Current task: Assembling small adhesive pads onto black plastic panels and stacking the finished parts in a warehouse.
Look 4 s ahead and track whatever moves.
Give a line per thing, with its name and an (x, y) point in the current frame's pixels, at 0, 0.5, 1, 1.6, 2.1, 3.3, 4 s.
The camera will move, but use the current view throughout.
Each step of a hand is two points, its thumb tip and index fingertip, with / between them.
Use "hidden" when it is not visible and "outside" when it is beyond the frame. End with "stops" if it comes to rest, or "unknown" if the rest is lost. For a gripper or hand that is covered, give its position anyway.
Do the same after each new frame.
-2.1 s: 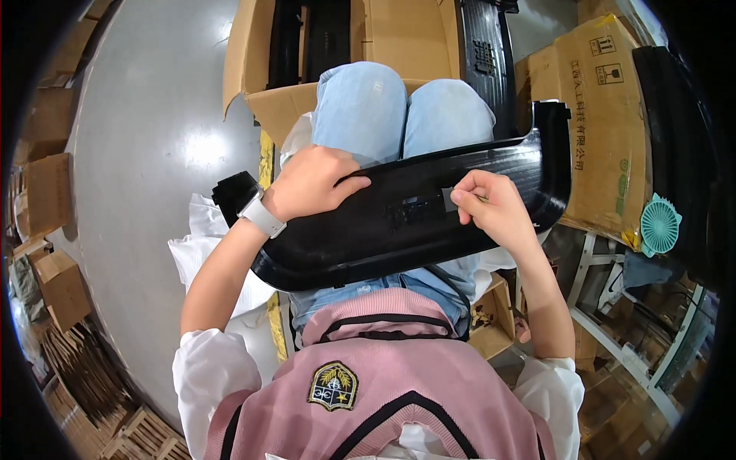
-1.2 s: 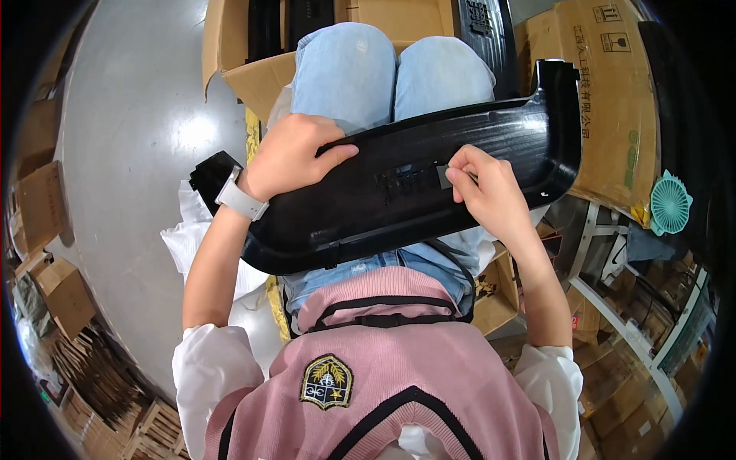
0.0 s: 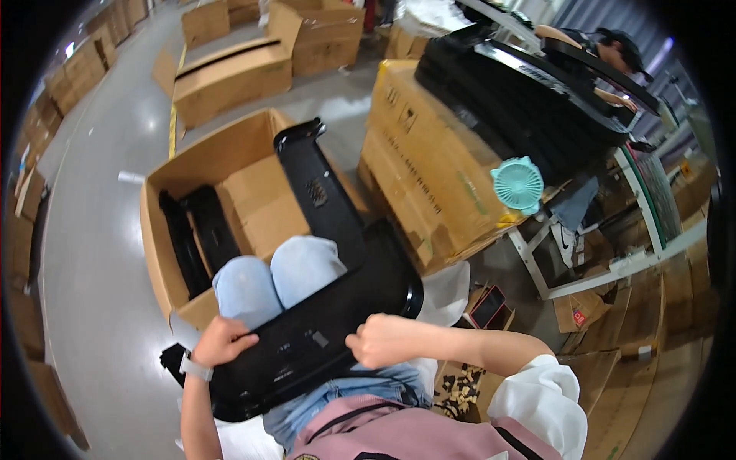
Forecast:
black plastic panel: (305, 339) (315, 292) outside (615, 83) (584, 79) (504, 52) hidden
left hand: (255, 340)/(240, 341) (234, 295)/(222, 292) (241, 304)/(242, 317) (279, 315)/(270, 325) (281, 317)/(272, 326) (238, 281)/(245, 283) (232, 246)/(228, 254)
right hand: (373, 356)/(377, 348) (372, 338)/(378, 328) (609, 78)/(621, 81) (608, 72)/(606, 73) (593, 71)/(592, 71) (400, 196)/(389, 199) (266, 295)/(250, 286)

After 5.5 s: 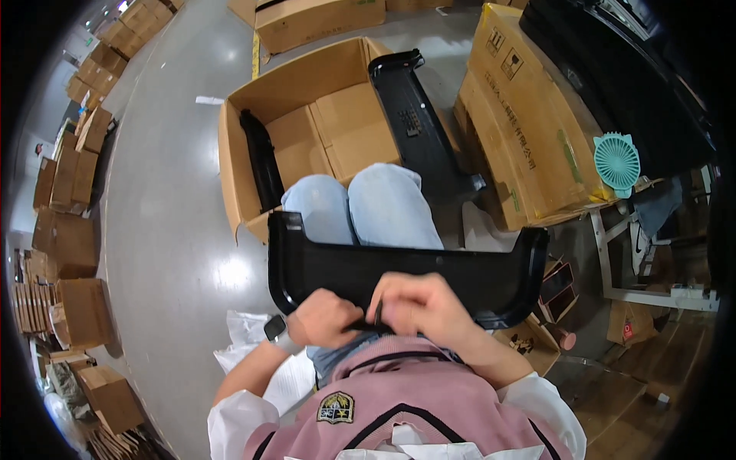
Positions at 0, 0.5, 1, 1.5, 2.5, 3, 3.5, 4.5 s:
small dark adhesive pad: (378, 313) (402, 264) (398, 264) (396, 260) (399, 256) (394, 263) (450, 265) (442, 289)
left hand: (357, 332)/(346, 322) (395, 281)/(391, 275) (394, 278)/(391, 274) (396, 279)/(393, 272) (396, 276)/(393, 271) (390, 276)/(388, 272) (362, 279)/(358, 277) (347, 276)/(347, 274)
right hand: (389, 311)/(379, 313) (410, 266)/(408, 257) (406, 263)/(403, 267) (405, 264)/(399, 260) (404, 264)/(404, 259) (396, 280)/(395, 263) (459, 271)/(455, 267) (444, 300)/(448, 298)

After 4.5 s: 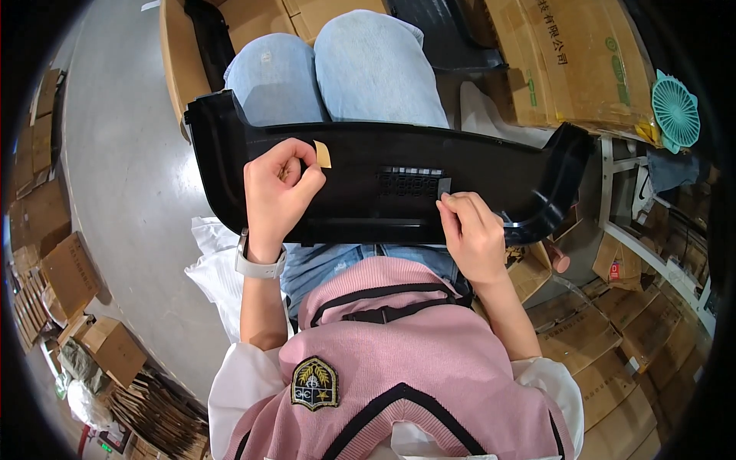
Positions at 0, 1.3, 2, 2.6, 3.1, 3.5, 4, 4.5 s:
black plastic panel: (391, 184) (408, 172) hidden hidden hidden hidden hidden hidden
black plastic panel: (212, 44) (212, 44) (212, 44) (212, 44) (212, 44) (212, 44) (223, 50) (206, 11)
yellow pad backing paper: (323, 154) (261, 241) hidden hidden hidden hidden hidden hidden
left hand: (310, 169)/(309, 166) (260, 240)/(257, 230) (278, 219)/(285, 240) (339, 150)/(341, 177) (325, 117)/(329, 117) (214, 47)/(230, 51) (216, 76)/(212, 79) (182, 36)/(175, 49)
right hand: (446, 203)/(452, 201) (491, 237)/(513, 234) unknown

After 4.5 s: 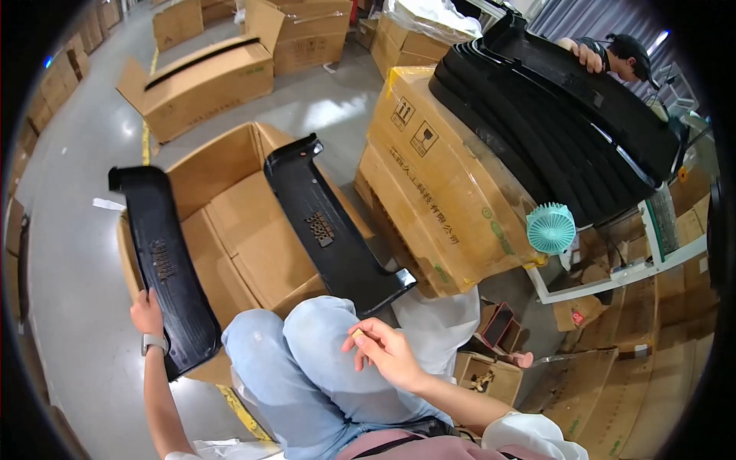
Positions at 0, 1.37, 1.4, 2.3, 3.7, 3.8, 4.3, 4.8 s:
black plastic panel: (164, 267) (354, 438) (354, 438) (354, 438) (363, 429) (363, 425) (429, 403) (682, 117)
small dark adhesive pad: (358, 335) (377, 423) (376, 423) (404, 409) (381, 414) (381, 414) (381, 414) hidden
left hand: (151, 292)/(148, 304) (383, 442)/(380, 440) (383, 443)/(379, 441) (297, 443)/(297, 447) (296, 445)/(295, 451) (295, 451)/(295, 457) outside (352, 435)/(341, 444)
right hand: (358, 339)/(350, 335) (388, 421)/(381, 429) (387, 422)/(380, 430) (414, 413)/(417, 412) (434, 424)/(433, 408) (456, 411)/(453, 395) (523, 390)/(526, 389) (683, 167)/(689, 161)

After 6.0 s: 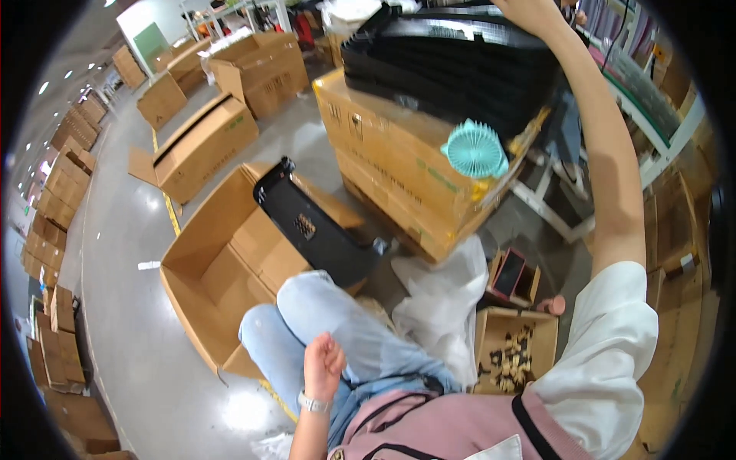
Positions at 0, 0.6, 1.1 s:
yellow pad backing paper: hidden (435, 315) (485, 302)
left hand: (327, 334)/(328, 350) (442, 291)/(444, 297) (493, 290)/(494, 294)
right hand: (502, 1)/outside (469, 323)/(477, 309) (531, 294)/(537, 292)

